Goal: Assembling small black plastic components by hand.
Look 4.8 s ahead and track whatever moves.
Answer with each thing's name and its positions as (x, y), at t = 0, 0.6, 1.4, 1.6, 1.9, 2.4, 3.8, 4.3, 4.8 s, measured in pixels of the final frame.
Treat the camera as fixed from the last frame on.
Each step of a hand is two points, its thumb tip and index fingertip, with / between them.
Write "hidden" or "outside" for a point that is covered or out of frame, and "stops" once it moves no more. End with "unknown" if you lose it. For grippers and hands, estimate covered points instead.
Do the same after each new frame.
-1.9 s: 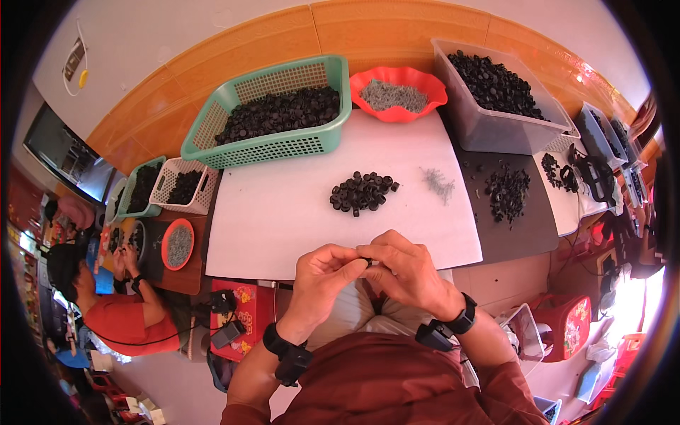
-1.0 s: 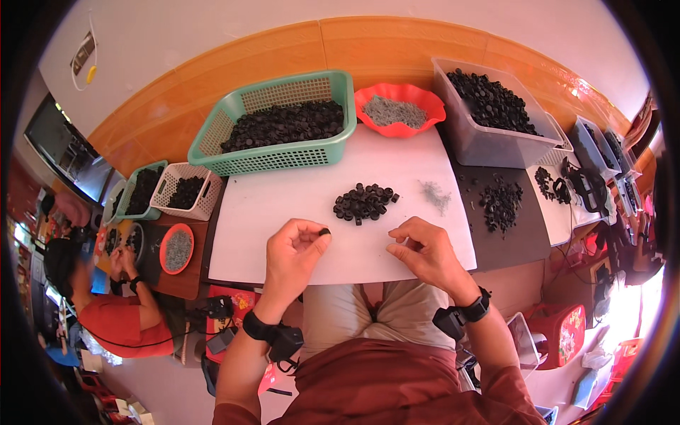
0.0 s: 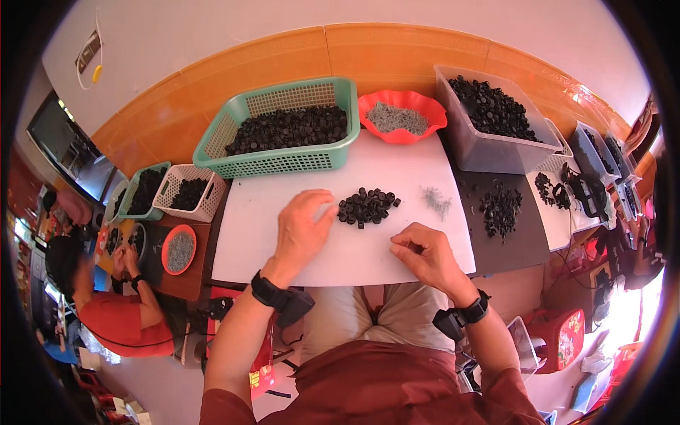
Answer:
small black plastic cap: hidden hidden (341, 227) (345, 233) (350, 240) (352, 244) hidden hidden hidden
left hand: (331, 207)/(328, 195) (349, 229)/(349, 218) (342, 232)/(345, 221) (346, 237)/(348, 227) (349, 244)/(352, 234) (354, 248)/(356, 239) (375, 251)/(379, 243) (386, 251)/(386, 245) (416, 237)/(413, 226)
right hand: (395, 248)/(396, 245) (393, 251)/(395, 246) (413, 245)/(415, 238) (441, 225)/(443, 216) (453, 205)/(453, 198) (425, 185)/(420, 176) (427, 222)/(426, 218) stops

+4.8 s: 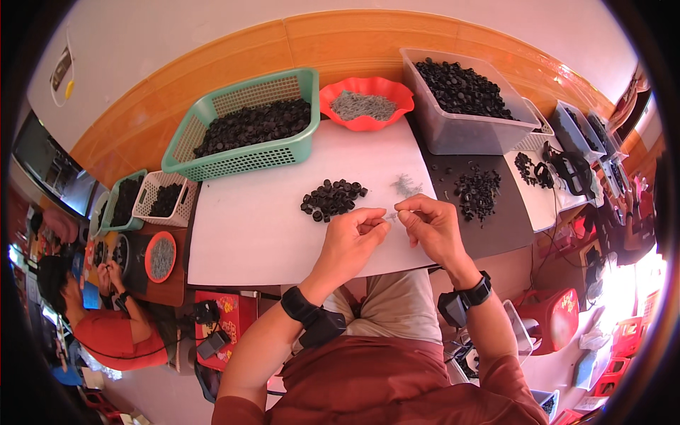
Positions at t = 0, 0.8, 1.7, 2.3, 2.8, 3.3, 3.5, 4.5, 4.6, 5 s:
small black plastic cap: hidden hidden hidden (380, 232) (377, 240) (378, 246) (370, 247) (354, 239) (354, 241) (359, 245)
thin grey pin: (393, 215) (403, 214) (406, 212) (388, 232) (381, 246) hidden hidden hidden hidden hidden
left hand: (386, 226)/(384, 214) (389, 219)/(386, 215) (374, 220)/(375, 211) (372, 236)/(378, 223) (368, 243)/(374, 231) (370, 250)/(373, 243) (364, 250)/(366, 244) (347, 244)/(352, 230) stops
right hand: (400, 213)/(396, 211) (409, 213)/(405, 213) (411, 211)/(408, 210) (393, 233)/(388, 230) (388, 246)/(386, 243) (387, 250)/(384, 240) (392, 228)/(389, 216) (365, 253)/(358, 234) stops

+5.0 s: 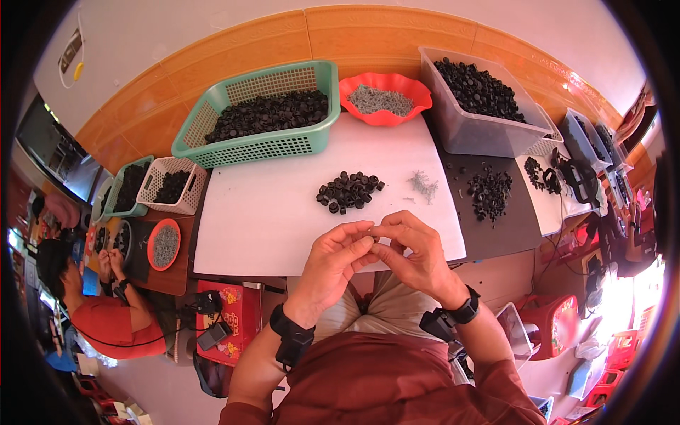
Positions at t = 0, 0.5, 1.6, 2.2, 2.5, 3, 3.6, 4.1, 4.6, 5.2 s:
small black plastic cap: (375, 238) (372, 236) (389, 228) (391, 227) (392, 228) (387, 231) (373, 230) (365, 233) stops
small black plastic cap: hidden hidden hidden (348, 218) (351, 226) (347, 225) (349, 230) (353, 232) stops
left hand: (365, 239)/(372, 223) (359, 233)/(367, 224) (341, 219)/(343, 205) (347, 224)/(346, 213) (351, 231)/(350, 218) (342, 229)/(347, 218) (336, 230)/(346, 218) (339, 234)/(349, 220) (344, 236)/(353, 221) (347, 239)/(354, 226)
right hand: (376, 248)/(372, 230) (375, 246)/(376, 230) (389, 235)/(392, 221) (390, 234)/(394, 221) (390, 234)/(393, 222) (386, 237)/(388, 224) (374, 238)/(376, 222) (368, 239)/(368, 225) (364, 242)/(365, 227) (366, 244)/(366, 228)

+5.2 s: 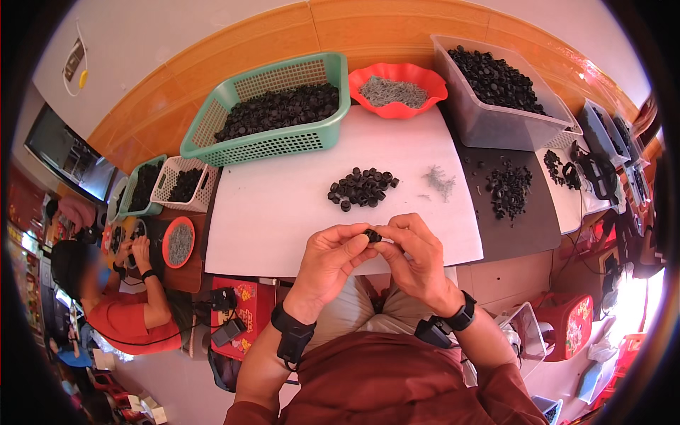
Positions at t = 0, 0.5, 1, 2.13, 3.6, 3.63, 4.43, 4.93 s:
small black plastic cap: (370, 235) (370, 236) (373, 236) (379, 240) (384, 243) (385, 243) hidden hidden
left hand: (358, 239)/(366, 226) (360, 240)/(367, 226) (362, 238)/(371, 226) (371, 244)/(377, 232) (385, 249)/(380, 233) (385, 249)/(380, 233) (350, 175)/(346, 167) (370, 200)/(364, 184)
right hand: (378, 245)/(378, 229) (379, 246)/(379, 230) (381, 246)/(380, 231) (382, 249)/(381, 237) (429, 200)/(425, 190) (429, 200)/(426, 191) (432, 208)/(427, 201) (431, 206)/(427, 199)

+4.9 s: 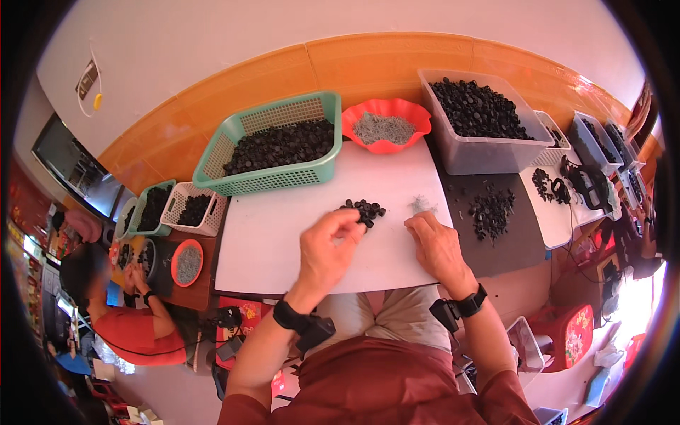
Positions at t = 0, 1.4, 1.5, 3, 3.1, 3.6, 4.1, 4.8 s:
thin grey pin: hidden (381, 262) (381, 263) (367, 255) (362, 256) hidden hidden hidden
small black plastic cap: hidden hidden hidden (346, 256) (351, 257) (359, 264) (361, 263) (365, 267)
left hand: (359, 228)/(354, 214) (329, 238)/(331, 225) (331, 238)/(332, 225) (338, 257)/(344, 247) (341, 259)/(348, 249) (350, 263)/(356, 254) stops
right hand: (415, 231)/(412, 225) (387, 264)/(384, 262) (387, 264)/(384, 262) (373, 259)/(369, 254) (369, 261)/(365, 256) (366, 267)/(363, 261) (362, 268)/(361, 254) (359, 275)/(358, 253)

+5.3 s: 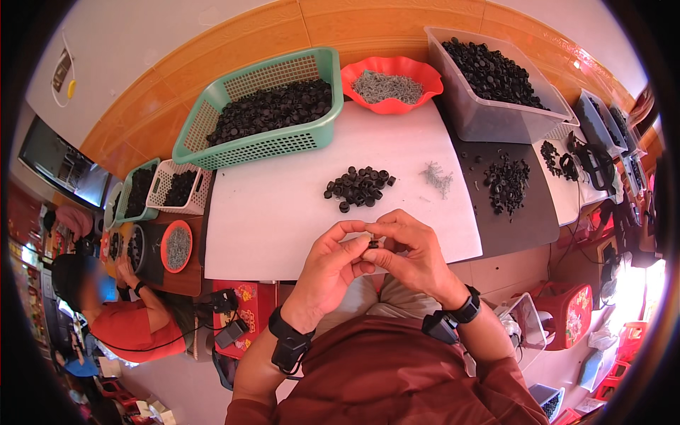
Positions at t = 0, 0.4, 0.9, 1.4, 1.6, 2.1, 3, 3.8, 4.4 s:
small black plastic cap: (373, 244) (377, 242) (376, 240) (387, 231) (388, 229) (391, 228) (389, 222) (384, 222) (386, 234)
small black plastic cap: hidden hidden hidden hidden hidden hidden (363, 229) (379, 242) (364, 234)
left hand: (361, 237)/(368, 227) (364, 238)/(372, 227) (363, 237)/(370, 229) (326, 196)/(322, 181) (327, 191)/(328, 177) (331, 198)/(330, 185) (360, 234)/(354, 224) (368, 245)/(376, 235) (352, 239)/(355, 225)
right hand: (369, 256)/(364, 229) (371, 253)/(367, 228) (377, 247)/(379, 230) (387, 239)/(389, 223) (388, 237)/(389, 222) (389, 236)/(392, 221) (386, 230)/(389, 212) (383, 229)/(388, 212) (383, 242)/(389, 225)

